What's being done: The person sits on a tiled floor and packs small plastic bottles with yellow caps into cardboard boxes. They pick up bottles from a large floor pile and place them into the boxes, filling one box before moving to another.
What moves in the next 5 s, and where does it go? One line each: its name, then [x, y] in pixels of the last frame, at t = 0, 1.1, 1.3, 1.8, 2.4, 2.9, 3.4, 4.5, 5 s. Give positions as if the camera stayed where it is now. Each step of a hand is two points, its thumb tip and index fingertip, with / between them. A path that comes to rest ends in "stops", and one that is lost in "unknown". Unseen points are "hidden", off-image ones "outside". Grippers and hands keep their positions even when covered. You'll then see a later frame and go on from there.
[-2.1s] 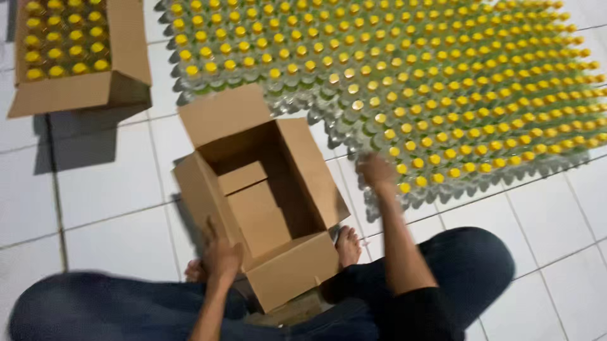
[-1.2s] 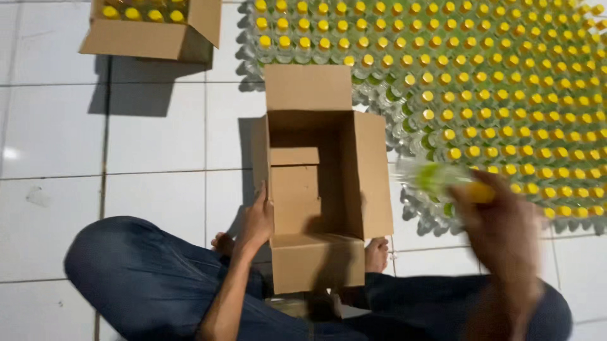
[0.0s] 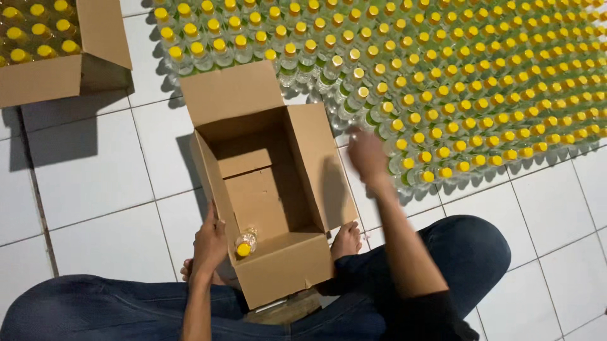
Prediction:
small clear bottle with yellow cap: hidden [272, 203] [268, 235] [263, 238] stops
small clear bottle with yellow cap: hidden hidden hidden hidden [394, 152] [350, 134] [279, 232] stops
small clear bottle with yellow cap: hidden hidden hidden hidden hidden hidden hidden [395, 137] [292, 168]
right hand: [352, 139]/[349, 136] [274, 210]/[276, 195] [268, 239]/[265, 229] [274, 227]/[275, 228] [387, 137]/[400, 134] [344, 133]/[359, 128] [280, 223]/[276, 219] [383, 131]/[391, 125] [303, 173]/[299, 156]

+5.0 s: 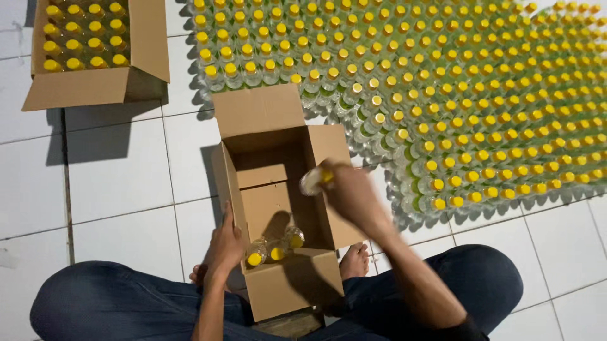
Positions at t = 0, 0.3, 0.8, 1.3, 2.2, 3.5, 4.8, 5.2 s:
small clear bottle with yellow cap: [316, 180] [311, 233] stops
small clear bottle with yellow cap: hidden hidden hidden hidden [411, 130] [248, 229] stops
small clear bottle with yellow cap: hidden hidden hidden hidden hidden hidden [274, 195] [269, 227]
right hand: [324, 186]/[321, 170] [315, 226]/[306, 223] [308, 236]/[300, 222] [308, 253]/[283, 217] [414, 115]/[427, 130] [328, 132]/[334, 135] [277, 198]/[282, 195] [267, 232]/[268, 224]

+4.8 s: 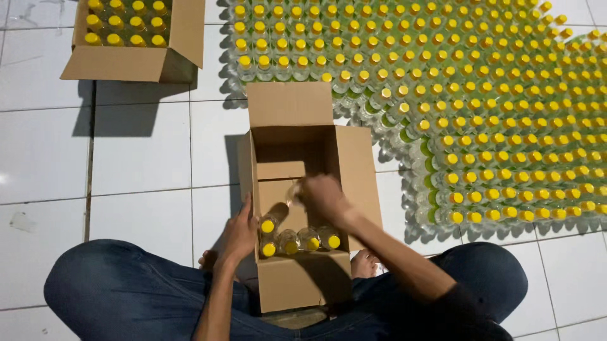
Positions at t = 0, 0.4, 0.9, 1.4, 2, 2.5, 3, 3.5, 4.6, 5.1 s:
small clear bottle with yellow cap: [297, 193] [288, 224] stops
small clear bottle with yellow cap: hidden hidden hidden [414, 132] [330, 153] [304, 220] stops
small clear bottle with yellow cap: hidden hidden hidden hidden hidden hidden hidden [401, 119] [324, 219] [326, 219]
right hand: [300, 196]/[305, 194] [285, 229]/[287, 221] [402, 109]/[404, 103] [408, 127]/[418, 127] [341, 151]/[340, 152] [307, 223]/[302, 210] [366, 121]/[365, 112] [393, 115]/[403, 109] [321, 214]/[321, 210] [443, 208]/[455, 225]

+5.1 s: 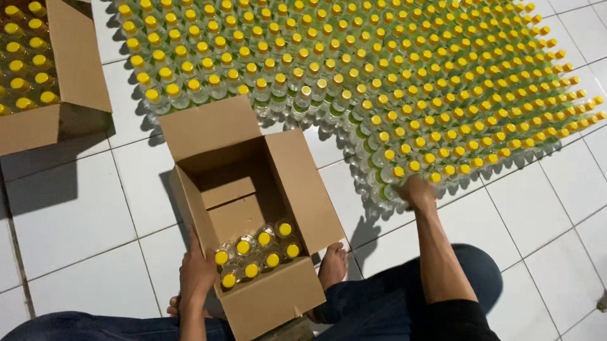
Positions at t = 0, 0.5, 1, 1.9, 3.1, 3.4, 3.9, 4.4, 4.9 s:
small clear bottle with yellow cap: [402, 194] [397, 192] [217, 212] [211, 234] stops
small clear bottle with yellow cap: hidden hidden hidden hidden hidden hidden hidden [385, 168] [365, 141]
left hand: [207, 246]/[189, 226] [206, 251]/[194, 233] [195, 245]/[193, 234] [200, 248]/[197, 230] [192, 249]/[190, 235] [190, 253]/[187, 238] [196, 245]/[189, 231] [203, 247]/[204, 225] [198, 243]/[203, 237]
right hand: [390, 185]/[405, 197] [399, 186]/[413, 177] [224, 215]/[222, 202] [373, 144]/[370, 151] [233, 220]/[233, 208] [235, 227]/[235, 214] [283, 161]/[289, 153] [377, 159]/[387, 155] [362, 141]/[374, 131]

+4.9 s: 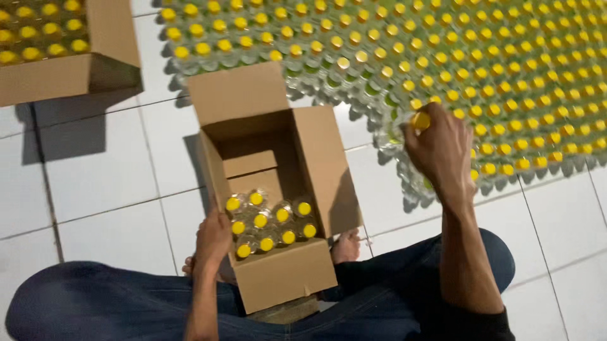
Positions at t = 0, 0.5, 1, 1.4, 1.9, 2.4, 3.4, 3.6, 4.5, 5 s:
small clear bottle with yellow cap: [408, 127] [273, 193] stops
small clear bottle with yellow cap: hidden hidden hidden [413, 133] [411, 135] [275, 164] [288, 186] stops
small clear bottle with yellow cap: hidden hidden hidden hidden hidden hidden [406, 110] [401, 120] [222, 171] [221, 183]
left hand: [219, 211]/[224, 205] [209, 220]/[206, 202] [211, 216]/[208, 200] [217, 213]/[215, 191] [218, 212]/[212, 192] [212, 215]/[205, 200] [211, 218]/[203, 199] [211, 216]/[203, 198] [206, 217]/[199, 200] [205, 216]/[201, 201]
right hand: [406, 127]/[420, 117] [278, 196]/[273, 181] [268, 186]/[277, 175] [408, 124]/[419, 124] [408, 122]/[420, 125] [285, 167]/[281, 154] [395, 101]/[411, 92] [393, 113]/[404, 108] [224, 171]/[223, 163] [215, 173]/[225, 154]

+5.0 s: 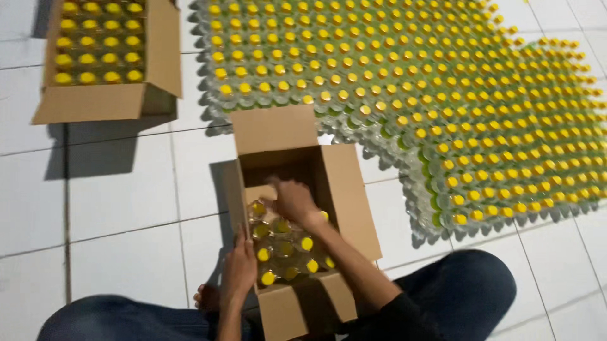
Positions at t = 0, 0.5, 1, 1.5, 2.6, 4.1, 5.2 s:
small clear bottle with yellow cap: hidden [418, 137] [422, 139] [314, 167] [276, 205] stops
right hand: [260, 199]/[268, 182] [412, 133]/[421, 130] [423, 136]/[425, 135] [340, 172]/[322, 168] [358, 132]/[361, 125] [290, 206]/[296, 194] [362, 117]/[372, 111]

